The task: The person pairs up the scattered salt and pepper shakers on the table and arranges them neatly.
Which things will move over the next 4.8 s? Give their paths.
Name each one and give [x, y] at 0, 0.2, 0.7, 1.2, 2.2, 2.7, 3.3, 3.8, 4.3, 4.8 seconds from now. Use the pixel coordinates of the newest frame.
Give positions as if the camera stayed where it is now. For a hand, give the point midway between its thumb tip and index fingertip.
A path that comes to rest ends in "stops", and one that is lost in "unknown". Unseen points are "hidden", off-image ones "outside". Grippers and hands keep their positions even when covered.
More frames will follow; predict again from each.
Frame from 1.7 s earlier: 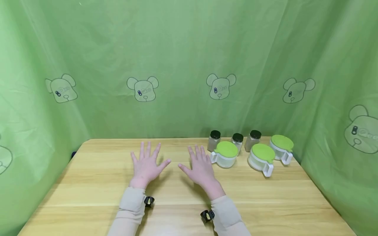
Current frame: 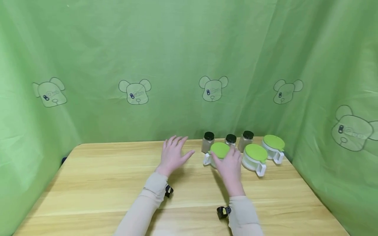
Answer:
left hand: [200, 143] [203, 142] [207, 138] [209, 137] [214, 137] [217, 138] [217, 139] [217, 139] [214, 139] [211, 137]

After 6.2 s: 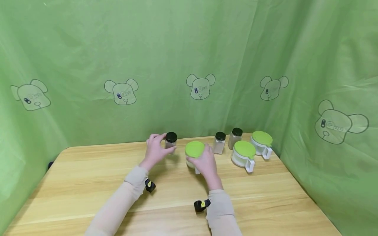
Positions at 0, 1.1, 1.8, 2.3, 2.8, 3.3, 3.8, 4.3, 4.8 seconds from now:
glass spice shaker with black cap: [171, 143] [154, 148] [143, 152] [134, 156] [126, 159] [120, 163] [112, 167] [104, 169] [97, 171]
white seasoning pot with green lid: [196, 154] [188, 155] [179, 157] [172, 159] [167, 160] [159, 163] [152, 167] [144, 169] [134, 172]
left hand: [181, 140] [164, 145] [154, 149] [145, 153] [137, 156] [131, 159] [123, 163] [115, 165] [108, 168]
right hand: [205, 150] [197, 150] [188, 152] [182, 154] [176, 156] [169, 159] [162, 162] [154, 164] [145, 166]

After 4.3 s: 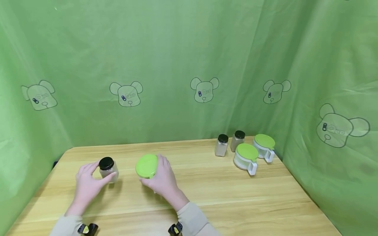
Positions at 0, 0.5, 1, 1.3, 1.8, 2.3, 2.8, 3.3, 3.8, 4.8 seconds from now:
glass spice shaker with black cap: [109, 170] [102, 172] [96, 173] [93, 173] [90, 174] [86, 175] [82, 177] [82, 178] [82, 180] [82, 181]
white seasoning pot with green lid: [148, 170] [138, 173] [130, 175] [125, 176] [117, 176] [109, 179] [105, 181] stops
left hand: [119, 166] [112, 169] [107, 169] [105, 169] [101, 170] [97, 171] [95, 172] [95, 173] stops
right hand: [159, 166] [150, 168] [141, 169] [137, 170] [130, 171] [122, 174] [119, 175] [116, 174] stops

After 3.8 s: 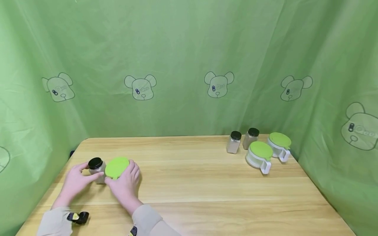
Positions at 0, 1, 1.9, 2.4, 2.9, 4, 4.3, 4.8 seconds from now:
left hand: [109, 167] [109, 168] [105, 161] [104, 157] [113, 158] [143, 166] [150, 170] [164, 174]
right hand: [129, 167] [128, 169] [129, 165] [136, 163] [148, 160] [167, 170] [173, 173] [188, 173]

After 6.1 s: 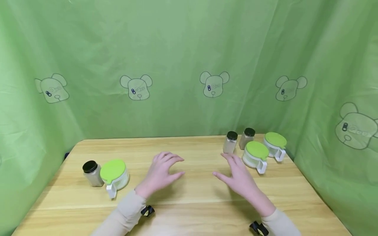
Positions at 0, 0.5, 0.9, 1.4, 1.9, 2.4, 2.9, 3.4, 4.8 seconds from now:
left hand: [194, 165] [207, 158] [215, 153] [224, 147] [229, 143] [233, 140] [235, 138] [239, 137] [241, 140]
right hand: [227, 162] [243, 154] [255, 149] [268, 146] [273, 147] [270, 147] [269, 145] [267, 147] [267, 150]

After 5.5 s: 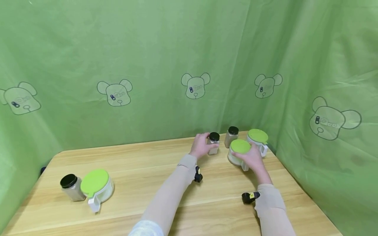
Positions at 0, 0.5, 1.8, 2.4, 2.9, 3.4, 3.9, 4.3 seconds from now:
glass spice shaker with black cap: [213, 143] [211, 143] [204, 146] [199, 148] [194, 150] [187, 153] [177, 156] [171, 159]
white seasoning pot with green lid: [239, 153] [240, 152] [234, 151] [231, 150] [227, 151] [221, 152] [216, 152] [211, 154]
left hand: [223, 139] [221, 138] [214, 141] [210, 144] [205, 146] [197, 149] [188, 152] [182, 155]
right hand: [250, 146] [250, 146] [245, 145] [241, 145] [237, 145] [231, 146] [226, 146] [221, 148]

